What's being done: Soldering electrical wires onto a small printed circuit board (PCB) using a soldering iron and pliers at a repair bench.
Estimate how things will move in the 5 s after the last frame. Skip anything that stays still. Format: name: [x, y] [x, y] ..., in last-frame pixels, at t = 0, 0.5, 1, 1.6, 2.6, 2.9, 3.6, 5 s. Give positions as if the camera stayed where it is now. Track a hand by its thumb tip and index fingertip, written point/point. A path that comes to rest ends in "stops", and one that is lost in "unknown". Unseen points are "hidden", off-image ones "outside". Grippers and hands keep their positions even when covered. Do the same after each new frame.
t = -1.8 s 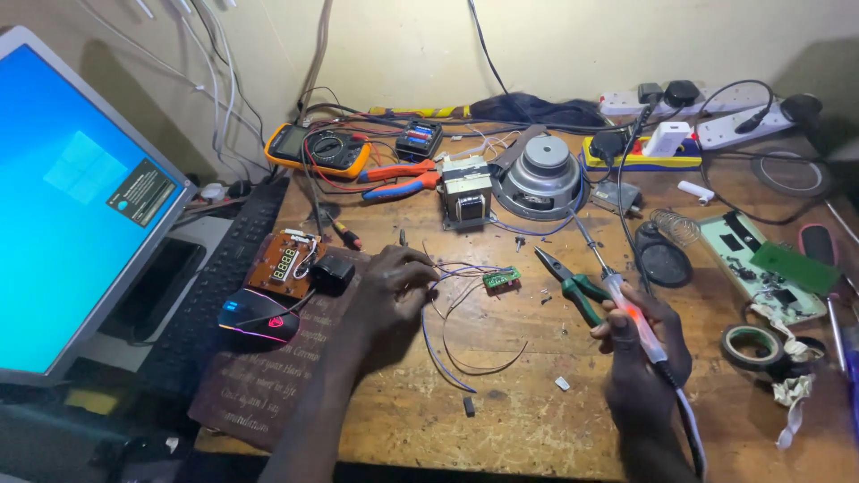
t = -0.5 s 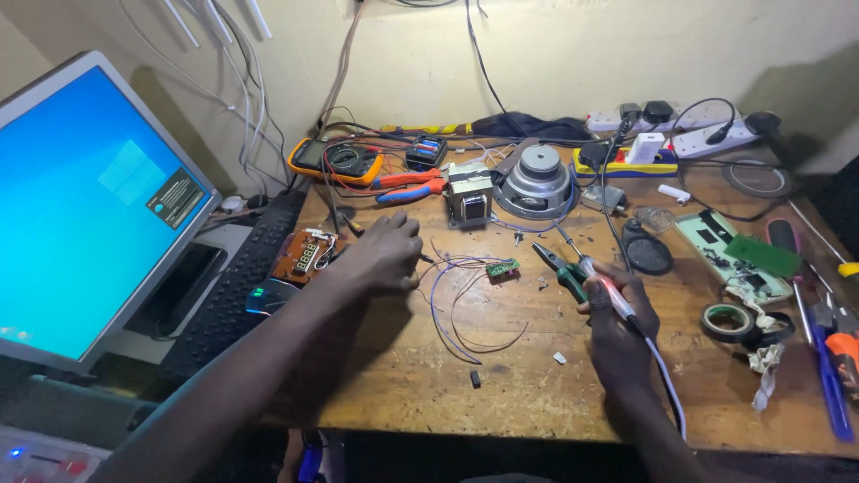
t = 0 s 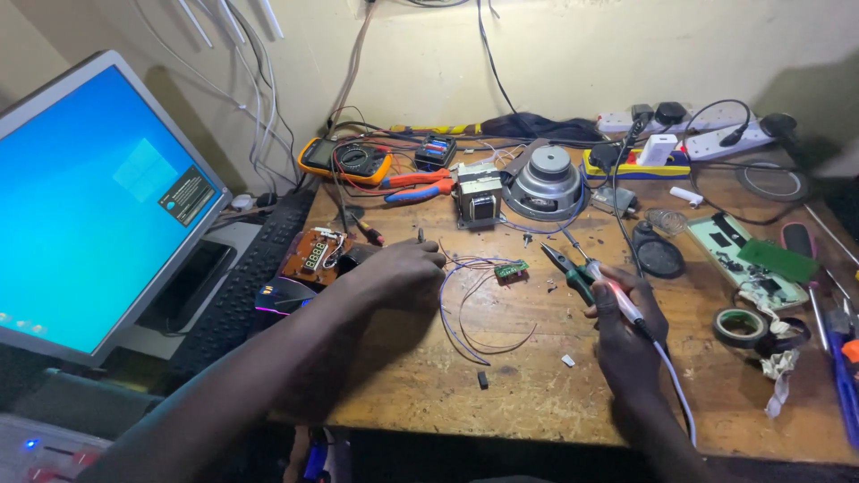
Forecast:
soldering iron with translucent red handle: [608, 287] [609, 277] [599, 258] [559, 234] [607, 291] [606, 292] [605, 292] [599, 332]
small green circuit board with wires: [511, 272] [511, 272] [511, 272] [531, 259] [521, 268] stops
left hand: [427, 297]/[428, 291] [418, 248]/[415, 237] [451, 217]/[458, 211] [526, 236]/[522, 231] [514, 244]/[510, 243] stops
right hand: [599, 285]/[603, 271] [596, 279]/[606, 262] [583, 267]/[596, 249] [531, 253]/[554, 222] [598, 284]/[599, 285] [597, 287]/[599, 285] [597, 286]/[598, 287] [589, 321]/[601, 327]

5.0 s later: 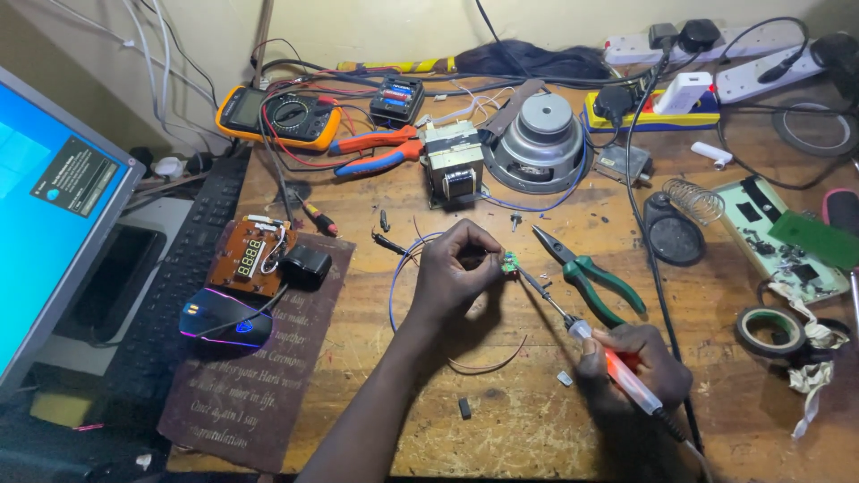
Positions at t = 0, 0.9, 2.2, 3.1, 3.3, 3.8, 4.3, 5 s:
soldering iron with translucent red handle: [603, 352] [599, 356] [597, 355] [602, 352] [604, 351] [618, 292] [598, 292] [626, 285]
left hand: [501, 257]/[496, 255] [503, 255]/[496, 254] [505, 264]/[499, 260] [503, 260]/[499, 259] [502, 259]/[498, 256] [492, 249]/[499, 245] [373, 209]/[367, 208] [412, 232]/[414, 220]
right hand: [591, 339]/[605, 342] [582, 341]/[597, 350] [578, 348]/[592, 356] [582, 355]/[605, 340] [592, 372]/[609, 335] [591, 305]/[619, 291] [575, 297]/[597, 280] [610, 287]/[624, 275]

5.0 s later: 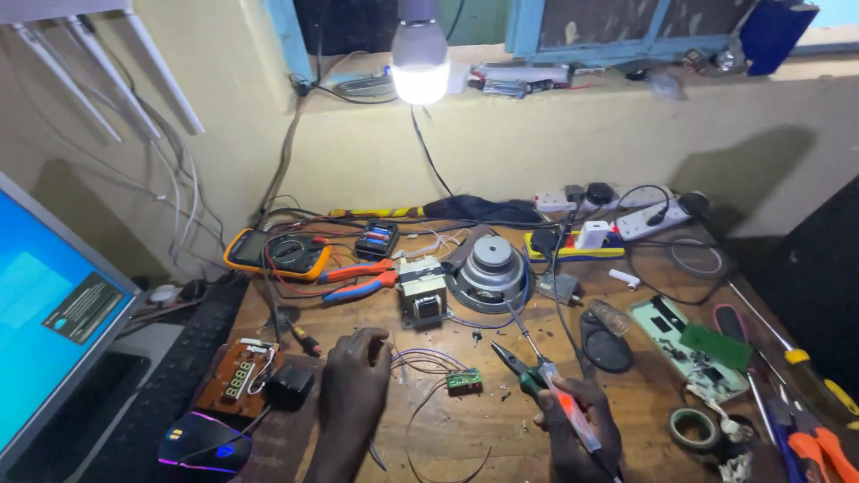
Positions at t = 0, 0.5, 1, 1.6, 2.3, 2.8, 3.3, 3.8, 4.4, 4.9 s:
soldering iron with translucent red handle: [558, 389] [562, 391] [563, 389] [460, 359] [493, 352] [492, 358] [488, 357] [504, 365] [559, 434] [564, 434]
left hand: [386, 349]/[388, 340] [387, 354]/[396, 349] [382, 352]/[388, 343] [429, 372]/[435, 370] [427, 367]/[431, 363] [434, 367]/[437, 364] [441, 370]/[439, 369] [426, 364]/[424, 362] [453, 380]/[451, 380] [450, 376]/[446, 379]
right hand: [546, 391]/[557, 381] [545, 398]/[552, 391] [548, 394]/[551, 385] [447, 378]/[449, 349] [468, 369]/[482, 342] [463, 376]/[480, 349] [462, 376]/[474, 345] [487, 372]/[493, 354] [548, 427]/[553, 425] [562, 423]/[563, 430]

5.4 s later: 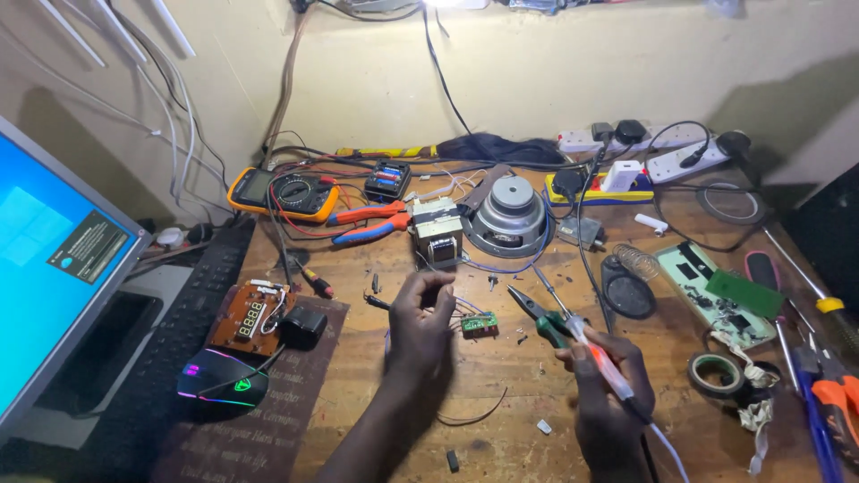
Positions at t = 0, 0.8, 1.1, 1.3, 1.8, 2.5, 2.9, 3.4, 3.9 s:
soldering iron with translucent red handle: [589, 345] [588, 299] [583, 299] [579, 292] [562, 272] [573, 262] [585, 257] [573, 265] [578, 260]
brown strip of sandpaper: [486, 184] [492, 178] [523, 184] [529, 186] stops
green-handled needle-nose pliers: [546, 319] [546, 319] [546, 319] [546, 319] [546, 319] [546, 319] [546, 319] [570, 314] [569, 312]
left hand: [449, 289]/[458, 281] [464, 211]/[465, 214] [483, 208]/[497, 194] [491, 224]/[502, 210] [493, 242]/[497, 218] stops
right hand: [579, 349]/[588, 335] [572, 305]/[580, 288] [569, 305]/[577, 287] [565, 296]/[573, 279] [546, 267]/[551, 252] [563, 262]/[568, 249] [570, 260]/[578, 247] [562, 269]/[563, 251] [561, 265]/[568, 249]

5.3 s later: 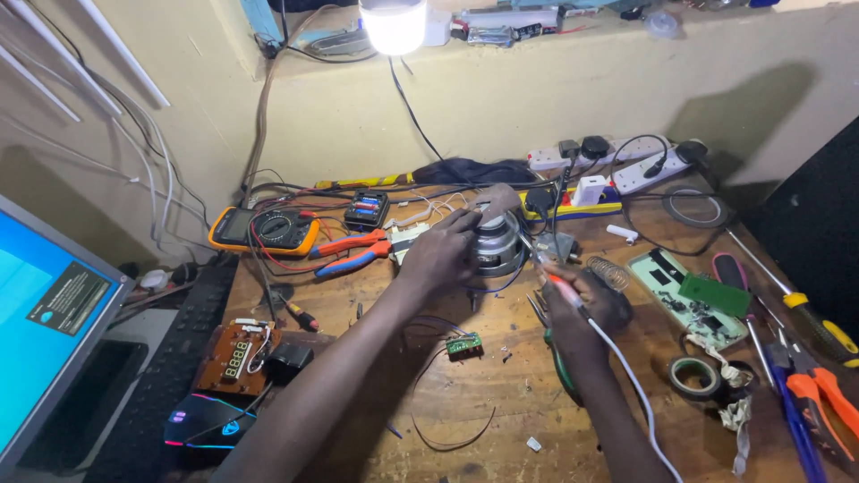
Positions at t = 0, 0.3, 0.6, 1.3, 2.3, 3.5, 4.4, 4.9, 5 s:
soldering iron with translucent red handle: [556, 276] [538, 278] [528, 283] [547, 281] [557, 268] [553, 270] [559, 267] [547, 278] [532, 283]
right hand: [534, 284]/[540, 269] [535, 301]/[526, 281] [526, 308]/[517, 291] [539, 283]/[543, 272] [561, 269]/[562, 263] [552, 268]/[555, 264] [571, 260]/[569, 271] [545, 283]/[548, 275] [525, 300]/[529, 291]

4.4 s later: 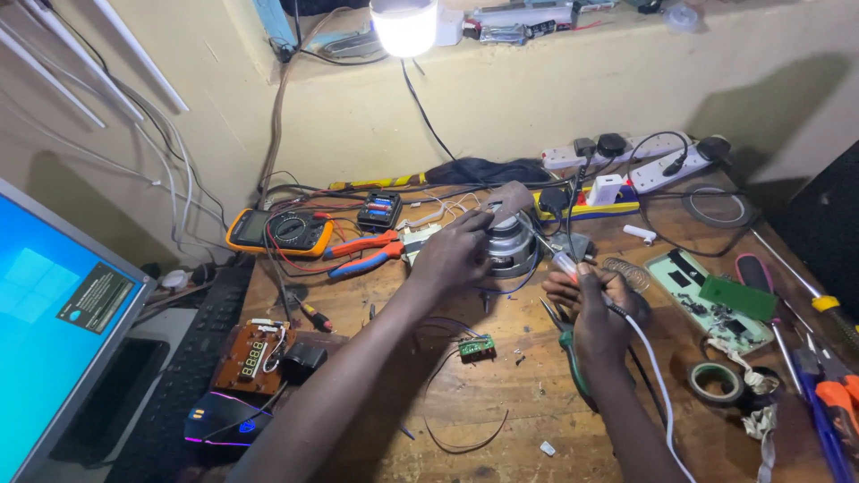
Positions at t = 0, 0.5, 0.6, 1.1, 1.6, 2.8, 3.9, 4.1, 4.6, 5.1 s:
soldering iron with translucent red handle: [570, 268] [558, 280] [543, 285] [550, 282] [558, 278] [590, 396] stops
brown strip of sandpaper: [509, 201] [507, 204] [510, 200] [509, 201] [509, 202] [491, 215] stops
left hand: [489, 261]/[482, 254] [488, 264]/[479, 256] [490, 263]/[479, 255] [488, 263]/[480, 256] [491, 264]/[480, 256] [467, 339]/[478, 337] [467, 338]/[480, 324] [471, 342]/[480, 324] stops
right hand: [583, 262]/[581, 273] [556, 286]/[559, 277] [535, 303]/[540, 293] [543, 301]/[543, 291] [560, 284]/[558, 275] [575, 391]/[588, 391] [584, 378]/[595, 390] stops

